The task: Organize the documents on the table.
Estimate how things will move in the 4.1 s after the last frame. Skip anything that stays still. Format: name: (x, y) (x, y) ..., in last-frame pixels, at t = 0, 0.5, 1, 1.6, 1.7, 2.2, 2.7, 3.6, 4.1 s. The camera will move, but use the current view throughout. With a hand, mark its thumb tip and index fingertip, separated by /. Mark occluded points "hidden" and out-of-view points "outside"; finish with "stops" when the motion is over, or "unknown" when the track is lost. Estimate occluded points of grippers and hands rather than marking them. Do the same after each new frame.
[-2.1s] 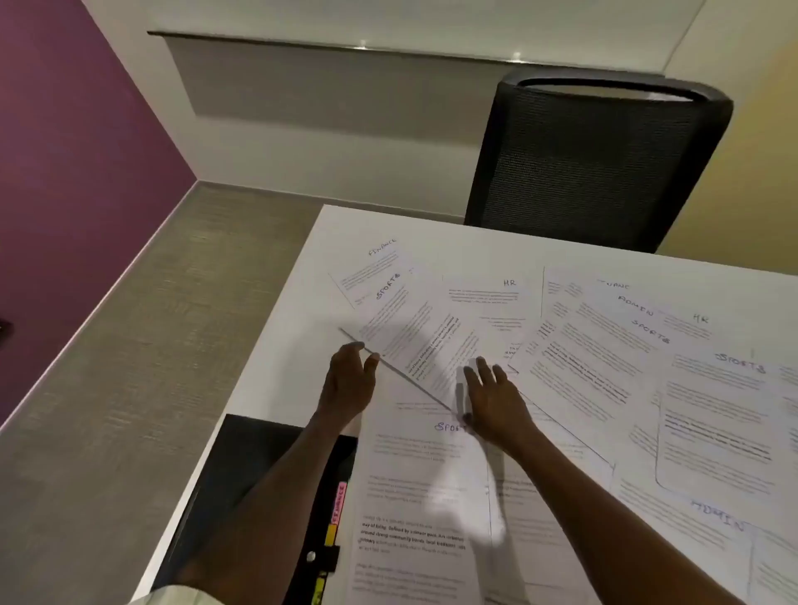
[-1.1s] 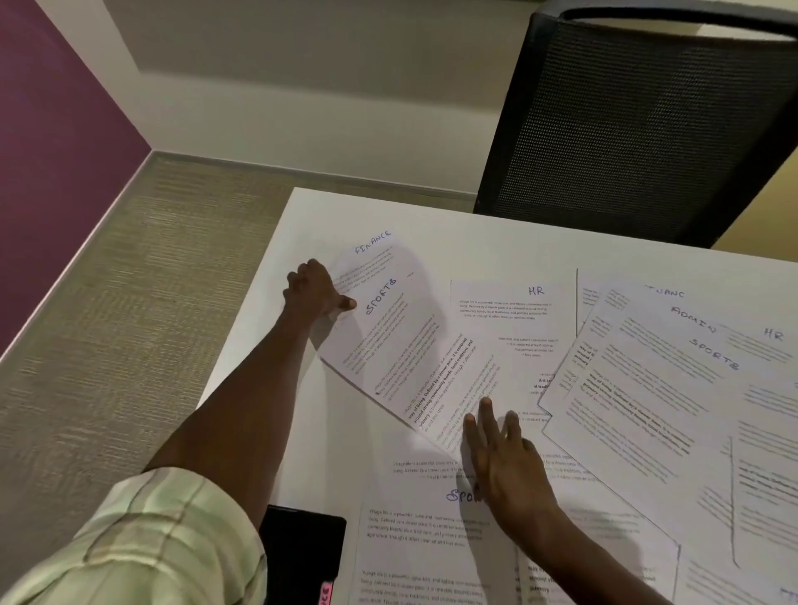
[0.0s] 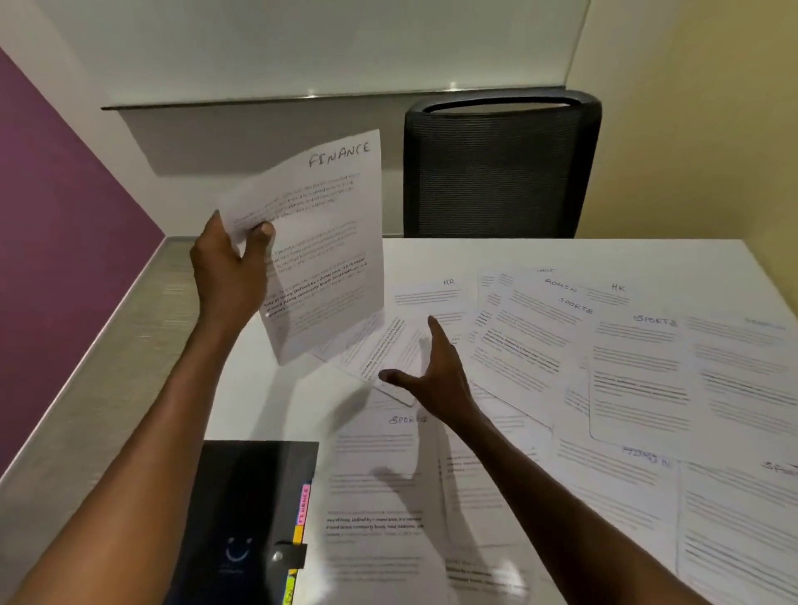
paper sheet labeled FINANCE: (312, 247) (449, 380) (536, 473) (538, 427) (518, 405) (475, 330) (458, 308) (482, 301) (466, 309)
paper sheet labeled FINANCE: (526, 273) (526, 273) (526, 273) (526, 273) (526, 273) (526, 273) (521, 271) (522, 252) (587, 223)
left hand: (264, 222)/(254, 208) (389, 323)/(391, 306) (477, 451)/(473, 430) (479, 416)/(473, 402) (471, 399)/(462, 385) (441, 338)/(424, 329) (429, 319)/(418, 314) (453, 314)/(433, 303) (432, 311)/(427, 300)
right hand: (381, 374)/(434, 318) (517, 440)/(509, 414) (600, 510)/(586, 487) (602, 455)/(628, 475) (602, 423)/(602, 435) (579, 310)/(572, 311) (542, 275)/(550, 262) (561, 241)/(562, 239) (630, 177)/(625, 182)

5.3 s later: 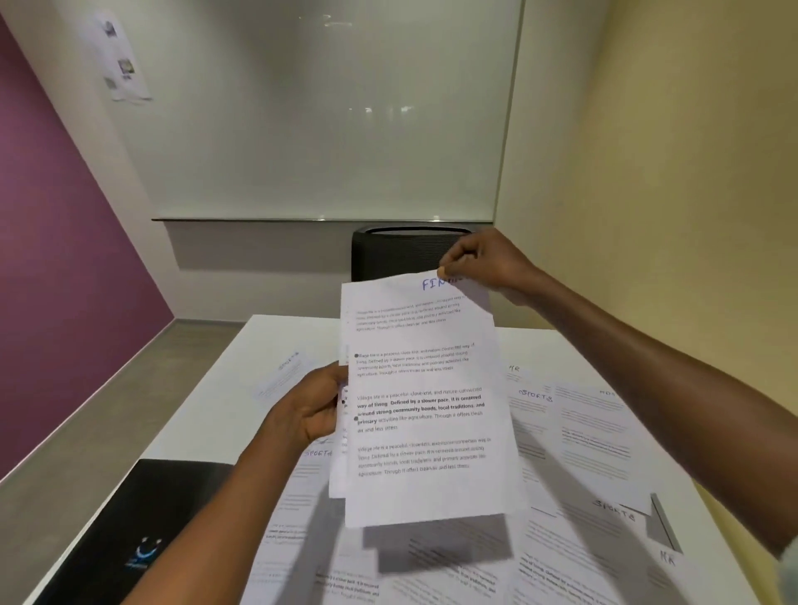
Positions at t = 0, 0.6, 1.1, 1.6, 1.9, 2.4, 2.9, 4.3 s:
paper sheet labeled FINANCE: (337, 455) hidden hidden (451, 324) hidden hidden hidden hidden
paper sheet labeled FINANCE: (421, 397) (406, 437) (424, 445) (430, 401) (427, 460) (423, 450) (422, 425) (358, 452)
paper sheet labeled SPORTS: (592, 555) (592, 555) (592, 555) (592, 555) (592, 555) (592, 555) (592, 555) (574, 577)
right hand: (444, 277)/(444, 274) (448, 327)/(448, 328) (451, 335)/(462, 317) (467, 410)/(469, 395) (453, 474)/(456, 456) (458, 477)/(458, 464) (479, 464)/(476, 456) outside/(554, 595)

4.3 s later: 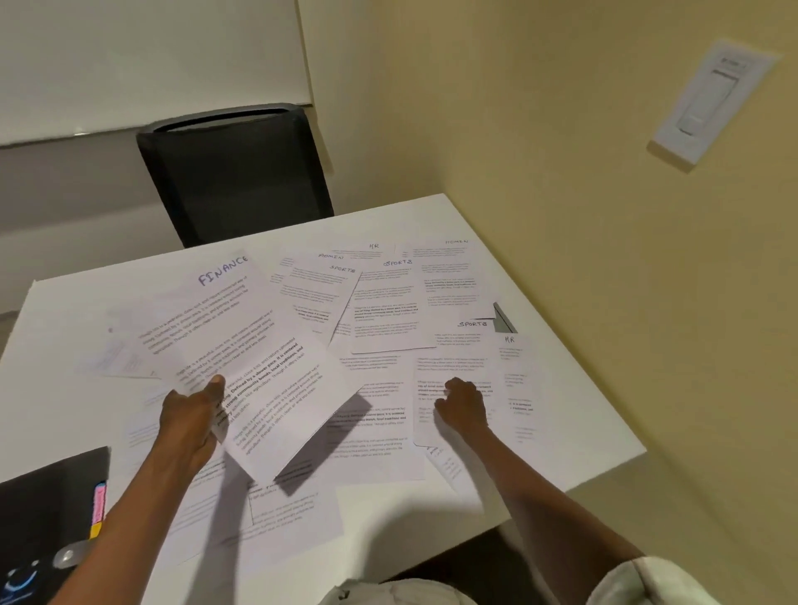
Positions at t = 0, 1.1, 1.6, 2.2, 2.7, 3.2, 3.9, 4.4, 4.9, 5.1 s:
paper sheet labeled FINANCE: (243, 362) (298, 338) (318, 335) (305, 343) (280, 351) (258, 342) (257, 346) (265, 366) (286, 392) (284, 404)
paper sheet labeled FINANCE: (446, 467) (446, 467) (446, 467) (448, 459) (427, 406) (463, 368) (421, 349) (406, 375) (404, 372) (399, 374)
paper sheet labeled HR: (521, 393) (500, 379) (520, 375) (513, 367) stops
paper sheet labeled SPORTS: (456, 380) (437, 376) (437, 376) (437, 376) (418, 363) hidden hidden (436, 351) stops
left hand: (224, 379)/(222, 383) (289, 350)/(279, 344) (310, 348)/(300, 341) (294, 353)/(288, 348) (262, 360)/(258, 355) (245, 357)/(242, 353) (244, 361)/(245, 363) (250, 378)/(250, 380) (268, 406)/(265, 397) (265, 414)/(263, 403)
right hand: (443, 405)/(446, 396) (469, 386)/(477, 380) (491, 410)/(505, 404) (456, 463)/(485, 448) (466, 411)/(459, 397) (490, 268)/(488, 273) (458, 367)/(462, 365) (454, 378)/(459, 365) (442, 386)/(460, 355) (448, 359)/(450, 356)

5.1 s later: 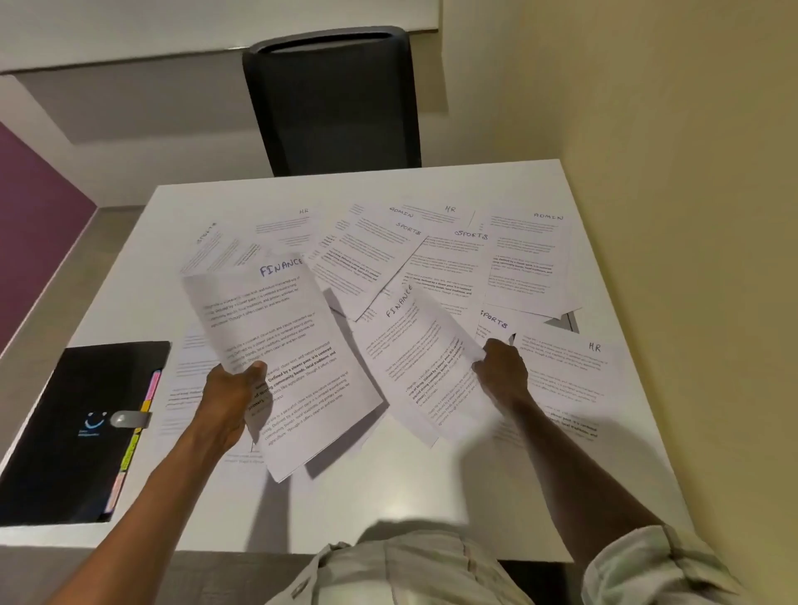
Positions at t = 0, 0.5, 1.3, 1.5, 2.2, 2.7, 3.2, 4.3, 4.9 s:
paper sheet labeled FINANCE: (284, 362) (264, 365) hidden hidden hidden hidden hidden hidden hidden
paper sheet labeled FINANCE: (421, 362) (353, 308) (279, 368) (267, 296) (218, 271) (151, 307) (97, 282) (125, 290) (177, 297)
paper sheet labeled FINANCE: hidden hidden (81, 443) (81, 443) (81, 443) (153, 455) outside (198, 378) (245, 376)
left hand: (263, 365)/(264, 355) (247, 362)/(250, 356) (220, 322)/(259, 328) (229, 308)/(239, 292) (190, 300)/(188, 293) (126, 337)/(126, 328) (69, 321)/(60, 310) (99, 321)/(91, 314) (143, 315)/(142, 310)
right hand: (482, 363)/(485, 359) (411, 318)/(428, 312) (311, 356)/(322, 337) (297, 309)/(313, 292) (282, 386)/(299, 363) (298, 468)/(290, 440) (248, 370)/(269, 374) (326, 429)/(342, 402) (342, 404)/(385, 397)

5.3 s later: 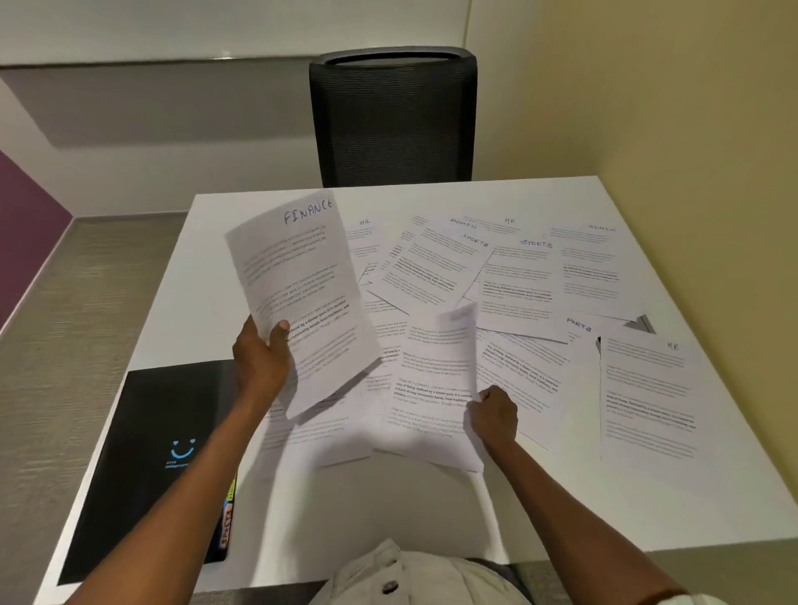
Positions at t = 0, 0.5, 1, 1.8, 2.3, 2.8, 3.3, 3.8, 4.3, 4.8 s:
paper sheet labeled FINANCE: (305, 299) (317, 314) (333, 325) hidden hidden hidden hidden hidden hidden hidden
paper sheet labeled FINANCE: (431, 387) (415, 367) (398, 410) (491, 319) (493, 263) (367, 243) (332, 224) (311, 232) stops
paper sheet labeled SPORTS: (433, 268) (433, 268) (433, 268) (433, 268) (433, 268) (443, 252) (438, 256) (435, 259) (432, 252) (436, 240)
left hand: (281, 322)/(269, 313) (304, 319)/(303, 310) (366, 361)/(371, 364) (425, 345)/(400, 326) (420, 313)/(410, 306) (328, 285)/(323, 289) (308, 266)/(298, 274) (290, 274)/(275, 280) (288, 272)/(270, 277) (293, 270)/(276, 270)
right hand: (477, 408)/(478, 404) (467, 369)/(472, 367) (440, 374)/(443, 355) (469, 356)/(476, 334) (466, 327)/(473, 314) (428, 303)/(445, 280) (430, 288)/(443, 271) (455, 285)/(452, 286) (398, 319)/(409, 296) (420, 308)/(416, 294)

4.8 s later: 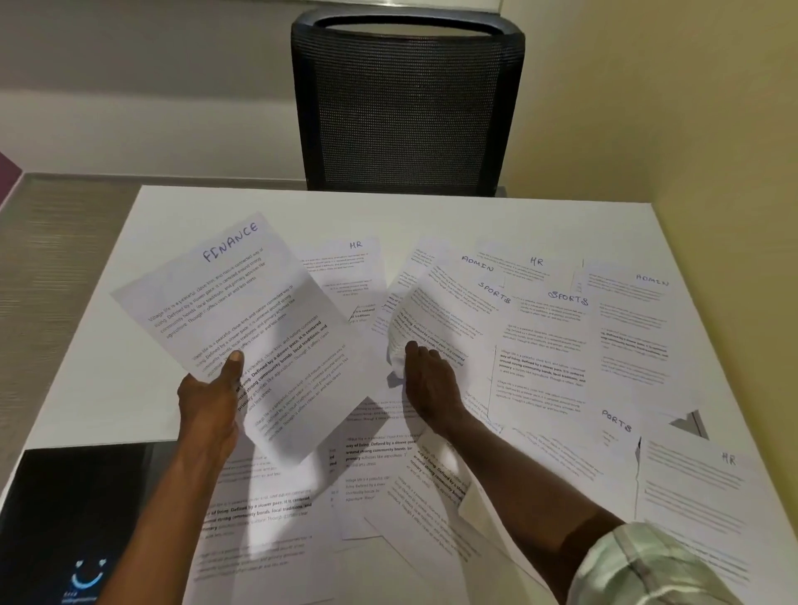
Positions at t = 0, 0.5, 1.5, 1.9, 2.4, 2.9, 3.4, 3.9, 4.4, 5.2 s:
paper sheet labeled FINANCE: (253, 337) (258, 339) (311, 326) (364, 336) (398, 335) (393, 336) (374, 329) (358, 342) (338, 341) (265, 363)
paper sheet labeled SPORTS: (446, 331) (440, 289) stops
paper sheet labeled SPORTS: (542, 362) (542, 362) (568, 352) (566, 352) (615, 360) (671, 394) (674, 381) stops
paper sheet labeled HR: (517, 268) (517, 268) (517, 268) (517, 268) (517, 268) (517, 268) (498, 304) (584, 306) (590, 312) (590, 312)
left hand: (242, 350)/(222, 339) (244, 350)/(227, 345) (298, 330)/(282, 324) (351, 333)/(336, 340) (383, 332)/(366, 337) (376, 336)/(362, 319) (360, 334)/(345, 317) (343, 344)/(330, 333) (324, 344)/(314, 333) (243, 375)/(234, 366)
right hand: (416, 381)/(412, 365) (432, 348)/(456, 334) (513, 357)/(548, 350) (560, 363)/(622, 375) (639, 375)/(662, 381) (692, 409)/(736, 423) (495, 334)/(544, 336) (631, 331)/(643, 313) (458, 350)/(484, 338) (444, 335)/(473, 327)

